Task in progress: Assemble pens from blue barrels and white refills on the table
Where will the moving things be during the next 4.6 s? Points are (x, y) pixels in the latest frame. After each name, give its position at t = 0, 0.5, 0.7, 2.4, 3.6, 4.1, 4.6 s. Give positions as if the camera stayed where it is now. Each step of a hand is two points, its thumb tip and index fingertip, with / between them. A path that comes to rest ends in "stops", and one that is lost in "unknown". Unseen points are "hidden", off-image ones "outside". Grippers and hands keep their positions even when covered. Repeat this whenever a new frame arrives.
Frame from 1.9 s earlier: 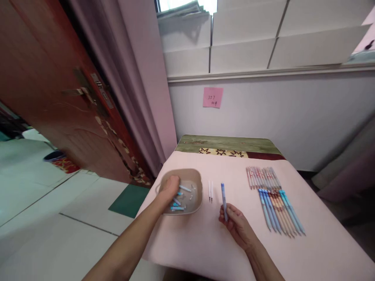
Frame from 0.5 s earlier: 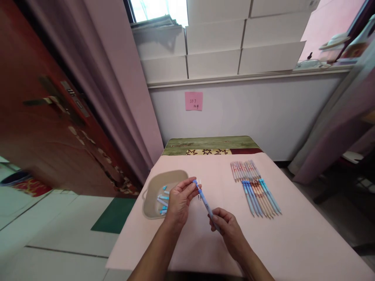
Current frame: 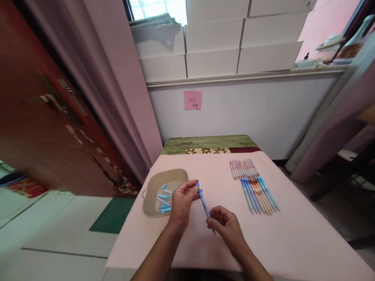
periwinkle blue pen: (206, 209) (221, 195) (237, 191) (244, 197) stops
periwinkle blue pen top: (197, 186) (217, 178) (234, 177) hidden hidden hidden hidden
pale blue lower pen barrel: (172, 189) (172, 189) (172, 189) (169, 183) (149, 195) (152, 203) (166, 203)
left hand: (199, 186)/(197, 182) (213, 189)/(206, 177) (214, 198)/(211, 194) (163, 185)/(165, 184) (142, 193)/(140, 195) (152, 191)/(155, 190) (167, 196)/(167, 191)
right hand: (207, 220)/(210, 217) (227, 209)/(227, 208) (241, 204)/(240, 202) (212, 200)/(212, 204) (202, 186)/(200, 186) (194, 184)/(194, 185) (195, 190)/(195, 189)

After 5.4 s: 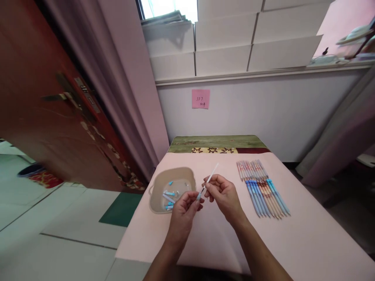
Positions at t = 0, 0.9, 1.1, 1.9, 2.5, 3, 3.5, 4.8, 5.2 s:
pale blue lower pen barrel: (199, 196) (200, 196) (202, 189) (215, 178) (215, 182) (221, 183) (220, 186) (222, 189) (222, 189)
white pen refill: (211, 176) (196, 182) (197, 179) (215, 168) (214, 172) (215, 177) (215, 181) hidden hidden
left hand: (202, 200)/(201, 196) (202, 191)/(198, 189) (204, 185)/(199, 183) (193, 204)/(198, 198) (163, 174)/(163, 174) (164, 183)/(165, 183) (174, 189)/(176, 191) (155, 189)/(154, 189) (164, 188)/(161, 187)
right hand: (206, 183)/(206, 182) (207, 192)/(208, 191) (202, 197)/(204, 191) (215, 181)/(213, 178) (216, 183)/(213, 182) (224, 186)/(223, 187) (223, 185)/(223, 183) (182, 184)/(180, 185) (183, 185)/(182, 185)

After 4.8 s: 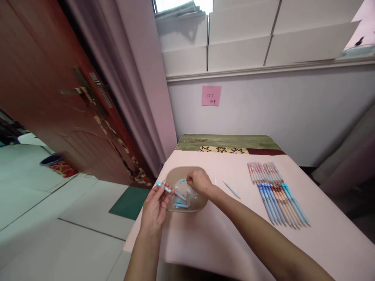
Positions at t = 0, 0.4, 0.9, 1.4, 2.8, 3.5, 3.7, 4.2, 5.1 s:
sky blue upper pen barrel: (163, 187) (169, 186) (164, 184) (167, 183) (164, 184) (186, 188) (185, 186) stops
left hand: (164, 186)/(162, 185) (173, 185)/(169, 184) (162, 185)/(162, 180) (164, 185)/(164, 180) (162, 185)/(163, 179) (184, 188)/(184, 183) (184, 186)/(181, 180) (187, 190)/(186, 185) (183, 191)/(182, 185)
right hand: (190, 182)/(188, 182) (191, 183)/(190, 183) (187, 192)/(188, 186) (184, 197)/(185, 192) (190, 184)/(189, 184) (190, 185)/(189, 183) (193, 186)/(192, 184) (194, 187)/(193, 185) (183, 188)/(183, 186)

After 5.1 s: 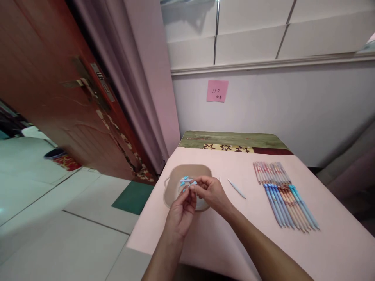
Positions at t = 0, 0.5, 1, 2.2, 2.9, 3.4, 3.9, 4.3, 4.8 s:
sky blue upper pen barrel: (192, 184) (198, 181) (201, 173) (165, 186) (197, 191) (206, 196) (204, 187) (166, 178) (165, 183)
left hand: (189, 191)/(188, 184) (192, 188)/(193, 182) (185, 187)/(188, 182) (163, 188)/(164, 182) (194, 189)/(194, 184) (203, 193)/(203, 189) (198, 190)/(199, 185) (165, 183)/(170, 176) (162, 186)/(165, 181)
right hand: (191, 188)/(190, 185) (197, 177)/(200, 180) (200, 172)/(202, 173) (187, 190)/(184, 191) (202, 190)/(200, 187) (211, 197)/(209, 189) (207, 189)/(205, 186) (193, 174)/(190, 173) (202, 186)/(199, 185)

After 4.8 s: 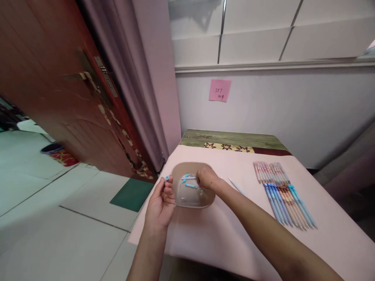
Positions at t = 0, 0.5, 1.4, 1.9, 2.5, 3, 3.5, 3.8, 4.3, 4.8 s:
white pen refill: (222, 185) (222, 185) (222, 185) (222, 185) (222, 185) (222, 185) (222, 185) (222, 182) (229, 193) (229, 193)
sky blue upper pen barrel: (167, 179) (172, 179) (182, 179) (182, 181) (189, 182) (200, 187) (195, 184) (194, 184) (199, 185) (202, 185)
left hand: (164, 182)/(168, 177) (170, 182)/(171, 177) (179, 182)/(181, 180) (178, 184)/(179, 182) (187, 184)/(190, 181) (198, 187)/(201, 185) (193, 185)/(198, 184) (193, 185)/(196, 184) (197, 184)/(200, 184) (200, 184)/(203, 184)
right hand: (203, 183)/(200, 182) (202, 189)/(200, 184) (206, 177)/(203, 177) (201, 181)/(199, 180) (197, 175)/(195, 174) (205, 189)/(203, 184) (229, 187)/(231, 191) (224, 188)/(225, 188) (237, 195)/(239, 195) (241, 192)/(242, 195)

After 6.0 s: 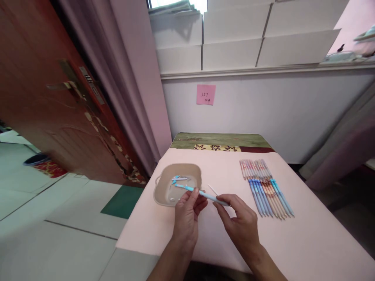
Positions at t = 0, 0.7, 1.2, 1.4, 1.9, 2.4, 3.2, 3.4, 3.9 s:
pale blue lower pen barrel: (217, 201) (215, 203) (217, 206) (214, 204) (225, 189) (233, 190) (234, 185) (239, 187) (248, 190)
sky blue upper pen barrel: (195, 190) (195, 190) (198, 191) (203, 189) (220, 175) (227, 172) (228, 168) (237, 175) (246, 178)
sky blue pen top: hidden hidden hidden hidden hidden hidden (226, 158) (235, 168) (244, 174)
left hand: (198, 189)/(198, 190) (200, 189)/(198, 188) (205, 193)/(202, 191) (208, 191)/(207, 189) (197, 174)/(196, 173) (187, 167)/(187, 168) (227, 156)/(226, 158) (237, 166)/(235, 167) (249, 180)/(246, 175)
right hand: (219, 203)/(218, 201) (216, 207)/(218, 207) (214, 209)/(217, 212) (219, 203)/(215, 216) (226, 191)/(221, 195) (233, 184)/(228, 187) (233, 182)/(230, 184) (239, 188)/(240, 190) (252, 194)/(250, 194)

